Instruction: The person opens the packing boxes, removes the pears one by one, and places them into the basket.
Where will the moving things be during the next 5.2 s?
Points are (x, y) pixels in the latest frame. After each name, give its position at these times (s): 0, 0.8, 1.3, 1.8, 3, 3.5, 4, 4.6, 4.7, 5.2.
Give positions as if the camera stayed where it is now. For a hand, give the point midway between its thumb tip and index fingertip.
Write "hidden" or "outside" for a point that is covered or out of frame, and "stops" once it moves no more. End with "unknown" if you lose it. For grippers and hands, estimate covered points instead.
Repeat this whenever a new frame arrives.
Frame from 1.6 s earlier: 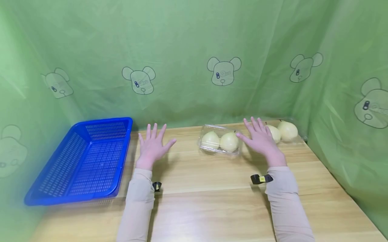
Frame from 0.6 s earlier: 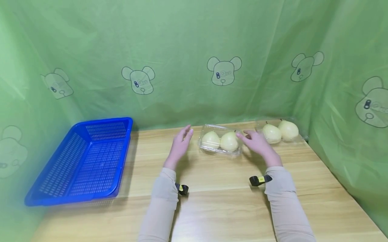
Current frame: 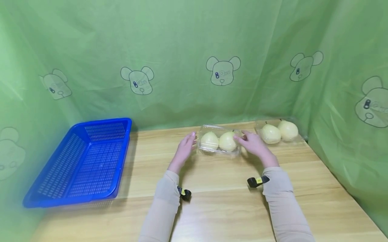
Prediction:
clear plastic clamshell box: (219, 141) (214, 142) (209, 145) (204, 148) stops
pale yellow pear: (209, 142) (204, 144) (199, 148) (194, 151) stops
left hand: (204, 132) (202, 133) (197, 134) (194, 136) (189, 142) stops
right hand: (247, 132) (240, 132) (235, 134) (229, 135) (227, 136) (228, 134) (221, 132) (202, 163) stops

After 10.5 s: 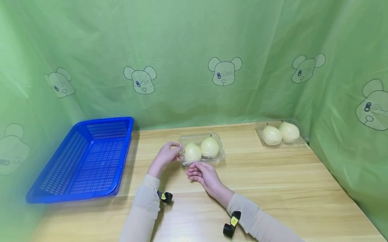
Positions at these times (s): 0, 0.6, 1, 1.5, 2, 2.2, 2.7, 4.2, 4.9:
left hand: (192, 146) (190, 146) (190, 147) (191, 149) (191, 150) (193, 150) (196, 148) (201, 148) (202, 146)
right hand: (202, 163) (204, 162) (203, 163) (205, 162) (214, 161) stops

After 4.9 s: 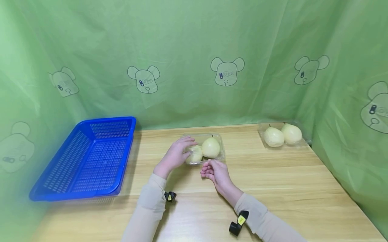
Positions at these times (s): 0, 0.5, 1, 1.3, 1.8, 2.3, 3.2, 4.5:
left hand: (204, 147) (204, 146) (204, 142) (204, 138) (201, 135) (198, 131) (193, 127) (191, 130)
right hand: (215, 163) (215, 163) (215, 163) (215, 163) (215, 163) (216, 162) (212, 164) (230, 142)

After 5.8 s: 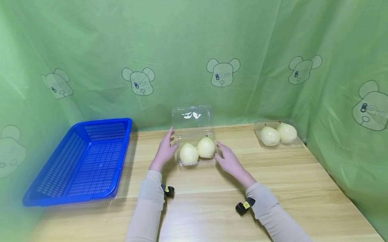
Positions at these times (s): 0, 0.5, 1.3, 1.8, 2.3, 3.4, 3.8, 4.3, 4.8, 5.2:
left hand: (185, 134) (185, 136) (186, 138) (187, 139) (187, 139) (204, 148) (207, 152) stops

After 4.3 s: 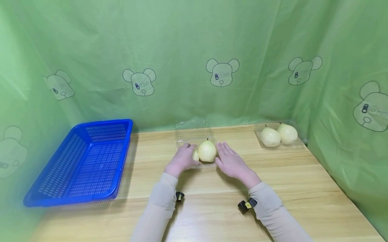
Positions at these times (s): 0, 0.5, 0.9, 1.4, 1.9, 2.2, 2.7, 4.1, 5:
pale yellow pear: (190, 156) (191, 156) (190, 155) (191, 154) (191, 152) (192, 150) (188, 145) (166, 133) (140, 125)
left hand: (208, 154) (209, 155) (209, 155) (208, 151) (208, 148) (209, 146) (205, 141) (184, 131) (158, 122)

